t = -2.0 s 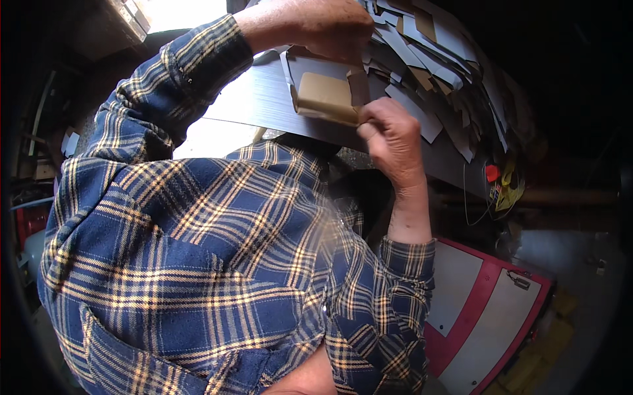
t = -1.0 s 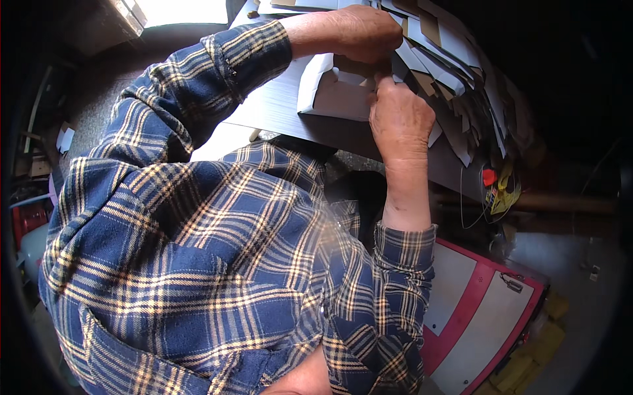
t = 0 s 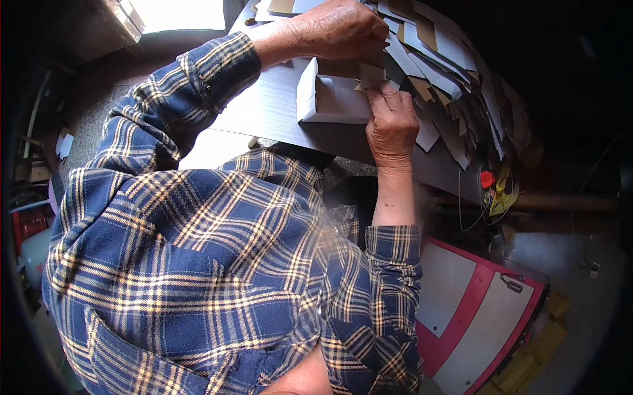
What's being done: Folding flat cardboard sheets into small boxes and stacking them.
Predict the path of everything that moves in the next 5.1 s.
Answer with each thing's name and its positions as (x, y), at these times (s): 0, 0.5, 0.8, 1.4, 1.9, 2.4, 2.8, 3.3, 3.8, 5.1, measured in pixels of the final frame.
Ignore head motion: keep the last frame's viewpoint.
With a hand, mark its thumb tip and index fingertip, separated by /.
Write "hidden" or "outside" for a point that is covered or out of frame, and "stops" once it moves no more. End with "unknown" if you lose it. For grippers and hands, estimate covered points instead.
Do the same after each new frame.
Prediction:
small white cardboard box: (341, 89) (342, 87) (345, 86) (345, 95) (344, 94) (344, 96) (342, 92) (346, 92) (346, 89) (370, 139)
left hand: (370, 43)/(362, 40) (334, 66)/(338, 21) (345, 79)/(346, 30) (346, 84)/(363, 73) (349, 80)/(358, 63) (351, 82)/(354, 73) (344, 91)/(353, 66) (339, 111)/(351, 56) (336, 105)/(355, 63) (374, 106)/(396, 83)
right hand: (377, 100)/(374, 83) (375, 98)/(369, 88) (376, 98)/(370, 85) (376, 100)/(372, 94) (373, 97)/(368, 89) (375, 97)/(368, 88) (374, 93)/(370, 75) (378, 98)/(371, 88) (338, 111)/(372, 63) (389, 138)/(366, 129)

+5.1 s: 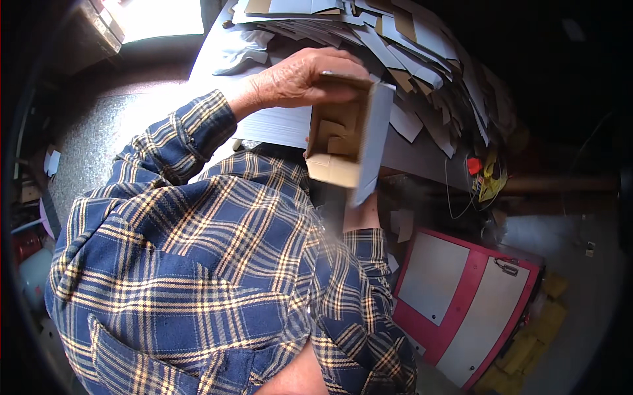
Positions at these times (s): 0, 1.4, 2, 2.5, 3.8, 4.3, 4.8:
small white cardboard box: (346, 133) (348, 99) (387, 129) (383, 316) hidden hidden hidden
left hand: (346, 101)/(367, 75) (317, 78)/(330, 59) (274, 57)/(281, 63) (268, 66)/(276, 64) (270, 89)/(278, 88) (261, 97)/(273, 93) (259, 99)/(274, 94)
right hand: (367, 130)/(343, 124) (324, 138)/(380, 107) (366, 157)/(404, 144) (373, 315)/(373, 314) (496, 115)/(496, 111) (506, 94)/(502, 88) (497, 86)/(497, 86)

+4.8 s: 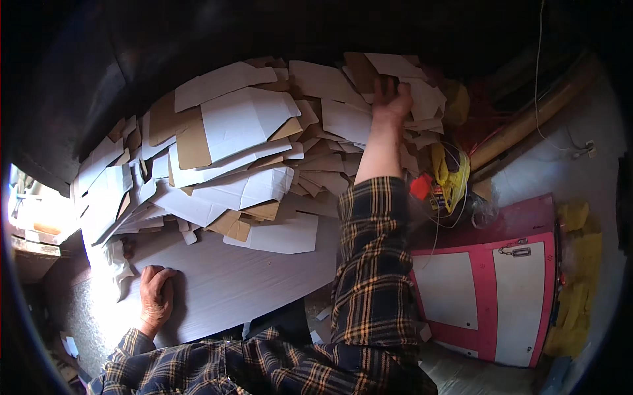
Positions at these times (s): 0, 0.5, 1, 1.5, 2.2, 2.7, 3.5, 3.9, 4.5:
small white cardboard box: (386, 77) (382, 148) (231, 250) (191, 255) (170, 282) (178, 275) stops
left hand: (165, 281)/(171, 273) (169, 276)/(173, 270) (167, 262)/(174, 232) (151, 267)/(147, 241) (135, 272)/(120, 251) (154, 261)/(158, 243) (168, 277)/(156, 262) (170, 278)/(169, 268) (182, 324)/(177, 257)
right hand: (402, 82)/(404, 77) (405, 197)/(403, 162) (275, 261)/(277, 251) (240, 273)/(247, 240) (187, 319)/(193, 314) (190, 310)/(195, 308) (189, 293)/(193, 257) (198, 289)/(196, 235) (200, 284)/(189, 223)

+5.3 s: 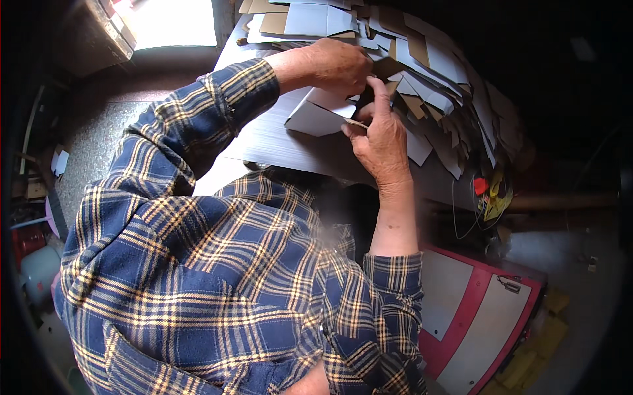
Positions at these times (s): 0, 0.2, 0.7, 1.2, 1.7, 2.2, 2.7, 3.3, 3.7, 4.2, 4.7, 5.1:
small white cardboard box: (338, 102) (349, 102) (347, 97) (357, 98) (356, 100) (353, 105) (352, 104) (351, 101) (350, 103) (354, 108) stops
left hand: (358, 85)/(360, 77) (369, 80)/(367, 70) (360, 78)/(366, 65) (358, 74)/(383, 55) (366, 80)/(379, 77) (367, 103)/(375, 89) (365, 96)/(367, 67) (356, 87)/(367, 62) (346, 81)/(354, 57) (352, 81)/(358, 61) (349, 79)/(355, 58) (345, 81)/(353, 56)
right hand: (345, 126)/(366, 85) (348, 129)/(368, 96) (349, 109)/(376, 90) (355, 107)/(389, 83) (354, 113)/(372, 98) (375, 106)/(403, 91) (361, 92)/(386, 79) (369, 91)/(384, 72) (371, 93)/(380, 78) (375, 97)/(381, 88) (379, 102)/(375, 90) (376, 104)/(372, 92)

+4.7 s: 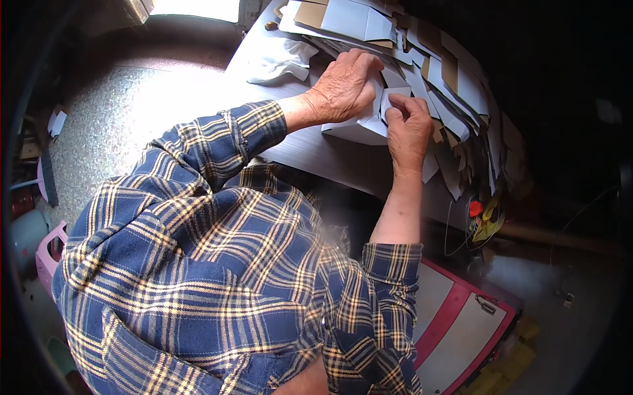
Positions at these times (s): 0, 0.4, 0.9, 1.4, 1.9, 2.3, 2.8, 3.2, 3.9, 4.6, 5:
left hand: (367, 84)/(376, 64) (362, 85)/(374, 62) (359, 82)/(373, 57) (361, 83)/(373, 53) (354, 79)/(364, 49) (362, 82)/(371, 53) (363, 82)/(371, 52) (361, 80)/(370, 51) (366, 84)/(373, 54) (362, 85)/(372, 56) (358, 86)/(371, 55)
right hand: (391, 110)/(389, 98) (388, 111)/(387, 100) (392, 106)/(405, 87) (389, 103)/(397, 84) (382, 110)/(397, 89) (387, 114)/(394, 96) (384, 110)/(393, 106) (390, 111)/(391, 94) (388, 112)/(390, 102) (386, 111)/(384, 102) (384, 103)/(386, 90)

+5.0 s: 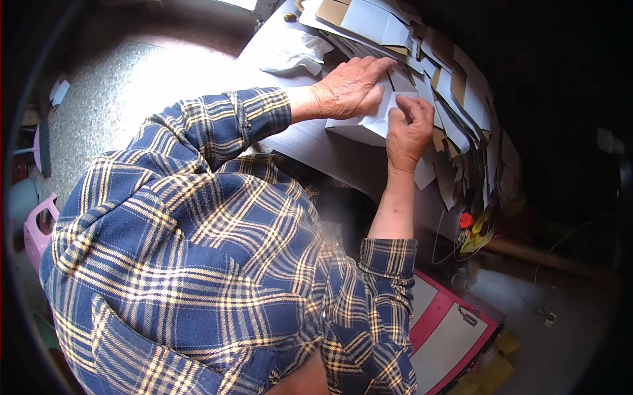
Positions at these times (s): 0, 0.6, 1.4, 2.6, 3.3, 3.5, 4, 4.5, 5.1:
small white cardboard box: (373, 113) (383, 113) (394, 109) (369, 108) (369, 110) (386, 117) (380, 119) (402, 187) (333, 262)
left hand: (373, 90)/(389, 62) (385, 87)/(380, 64) (373, 71)/(384, 66) (372, 67)/(386, 49) (369, 77)/(378, 64) (369, 99)/(377, 81) (344, 102)/(356, 92) (329, 81)/(336, 78) (324, 84)/(332, 77)
right hand: (395, 109)/(399, 97) (398, 138)/(401, 111) (357, 148)/(357, 140) (346, 139)/(410, 115) (344, 142)/(395, 124) (358, 149)/(400, 130) (352, 153)/(362, 145) (377, 211)/(404, 199) (327, 274)/(326, 271)

